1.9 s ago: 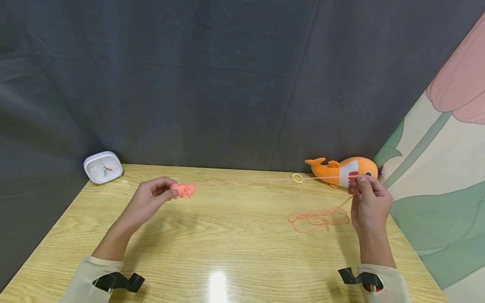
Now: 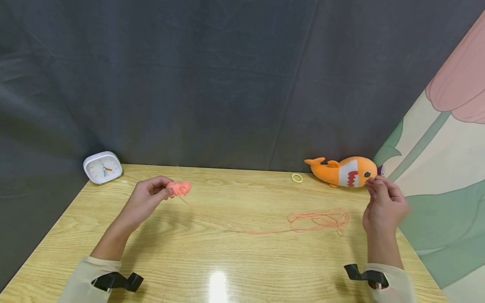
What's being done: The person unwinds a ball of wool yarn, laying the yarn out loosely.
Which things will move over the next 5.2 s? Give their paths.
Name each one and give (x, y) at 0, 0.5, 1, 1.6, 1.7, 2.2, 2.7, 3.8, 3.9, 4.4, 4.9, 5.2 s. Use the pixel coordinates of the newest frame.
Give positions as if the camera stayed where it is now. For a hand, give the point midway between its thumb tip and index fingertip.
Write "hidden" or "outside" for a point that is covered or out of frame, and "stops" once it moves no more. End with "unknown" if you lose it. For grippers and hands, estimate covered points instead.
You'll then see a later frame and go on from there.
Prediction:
right hand: (380, 176) (315, 176) (257, 191) (214, 212) (210, 215) (214, 222) (248, 201) (284, 179) (287, 178) (304, 173) (323, 173) (336, 171)

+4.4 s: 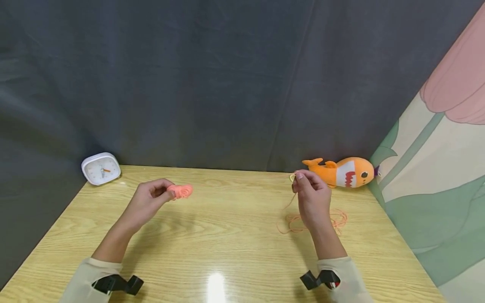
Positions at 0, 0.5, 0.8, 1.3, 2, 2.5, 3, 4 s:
coral-orange ball of yarn: (180, 191) (181, 192) (178, 191) (178, 191) (171, 187) (169, 186) (164, 182) (154, 177)
left hand: (182, 193) (182, 194) (181, 192) (180, 192) (173, 188) (170, 187) (164, 184) (153, 179)
right hand: (302, 173) (321, 172) (333, 171) (345, 169) (368, 170) (380, 170) (384, 172) (399, 178)

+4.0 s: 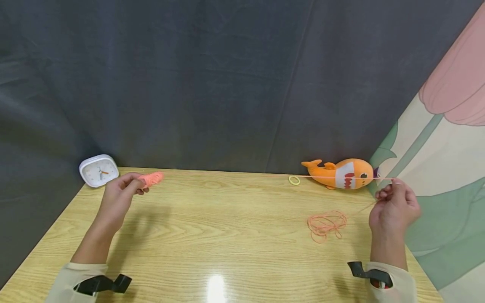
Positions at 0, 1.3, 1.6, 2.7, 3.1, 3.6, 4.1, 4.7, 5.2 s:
coral-orange ball of yarn: (152, 179) (157, 181) (157, 181) (164, 183) (165, 183) (165, 183) (165, 184) (166, 186) (168, 188)
left hand: (151, 181) (158, 182) (159, 183) (165, 185) (166, 185) (166, 185) (166, 186) (167, 188) (168, 190)
right hand: (399, 179) (383, 174) (344, 170) (248, 185) (221, 196) (191, 211) (193, 222) (218, 212) (243, 199)

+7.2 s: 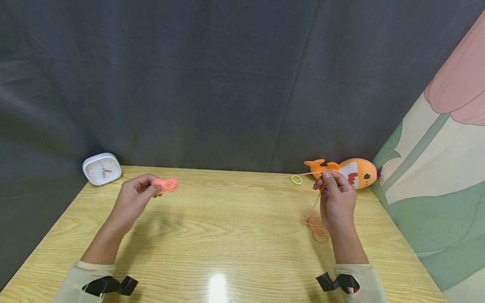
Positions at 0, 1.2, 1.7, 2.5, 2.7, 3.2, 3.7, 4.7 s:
right hand: (330, 172) (379, 174) (388, 177) (404, 183) (407, 185) (399, 182) (357, 173) (233, 190)

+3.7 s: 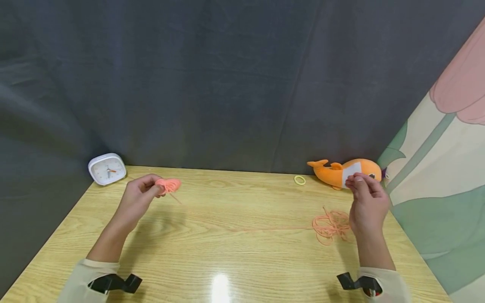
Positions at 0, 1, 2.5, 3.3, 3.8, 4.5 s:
right hand: (361, 173) (236, 190) (215, 208) (263, 188) (279, 183) (301, 180)

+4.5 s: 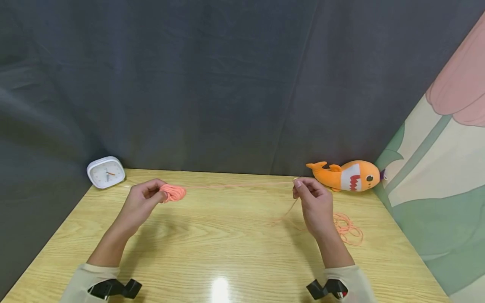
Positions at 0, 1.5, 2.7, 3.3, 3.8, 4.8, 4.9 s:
coral-orange ball of yarn: (173, 193) (185, 197) (174, 194) (161, 189) (165, 191) (161, 190) (160, 190)
left hand: (173, 194) (188, 197) (189, 187) (170, 177) (178, 183) (174, 182) (174, 182)
right hand: (300, 182) (299, 184) (292, 198) (293, 217) (326, 191) (376, 185) (381, 186)

